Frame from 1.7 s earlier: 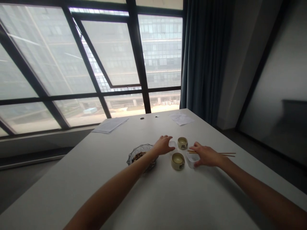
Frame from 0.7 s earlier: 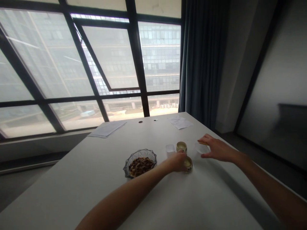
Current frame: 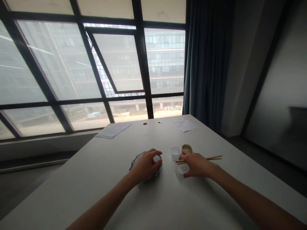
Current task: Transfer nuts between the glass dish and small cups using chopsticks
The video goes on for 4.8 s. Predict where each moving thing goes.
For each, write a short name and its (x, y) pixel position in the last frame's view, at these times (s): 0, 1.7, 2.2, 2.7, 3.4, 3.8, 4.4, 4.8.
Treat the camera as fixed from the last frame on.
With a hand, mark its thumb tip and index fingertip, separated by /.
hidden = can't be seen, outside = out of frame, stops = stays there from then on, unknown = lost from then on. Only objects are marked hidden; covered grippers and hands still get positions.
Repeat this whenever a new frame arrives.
pair of wooden chopsticks: (200, 160) hidden (158, 185) (167, 190) (165, 182) (166, 180) stops

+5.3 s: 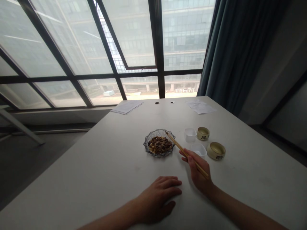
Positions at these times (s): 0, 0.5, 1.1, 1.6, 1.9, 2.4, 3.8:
pair of wooden chopsticks: (186, 154) (201, 148) (206, 149) (193, 159) (198, 150) (267, 137) hidden
left hand: (172, 206)/(184, 196) (170, 206)/(184, 197) (170, 208)/(183, 197) (170, 205)/(183, 196) (170, 203)/(183, 195) (180, 190)/(186, 167) (192, 157)/(189, 139)
right hand: (189, 157)/(184, 150) (204, 150)/(199, 143) (209, 151)/(202, 145) (195, 161)/(187, 157) (205, 154)/(196, 149) (246, 136)/(237, 132) (246, 131)/(233, 132)

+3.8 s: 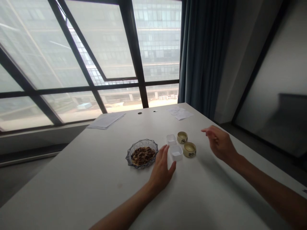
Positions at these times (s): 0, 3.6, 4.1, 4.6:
right hand: (207, 132)/(201, 134) (166, 139)/(165, 148) (167, 139)/(165, 149) (172, 136)/(169, 146)

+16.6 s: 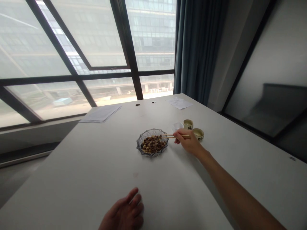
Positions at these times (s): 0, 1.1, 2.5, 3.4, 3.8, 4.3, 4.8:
pair of wooden chopsticks: (177, 136) (174, 141) (175, 139) (204, 127) (204, 126) (204, 124) (183, 133)
right hand: (174, 133)/(174, 140) (173, 138)/(173, 146) (175, 133)/(171, 137) (200, 114)/(202, 124) (200, 114)/(201, 123) (200, 113)/(199, 122) (179, 124)/(177, 133)

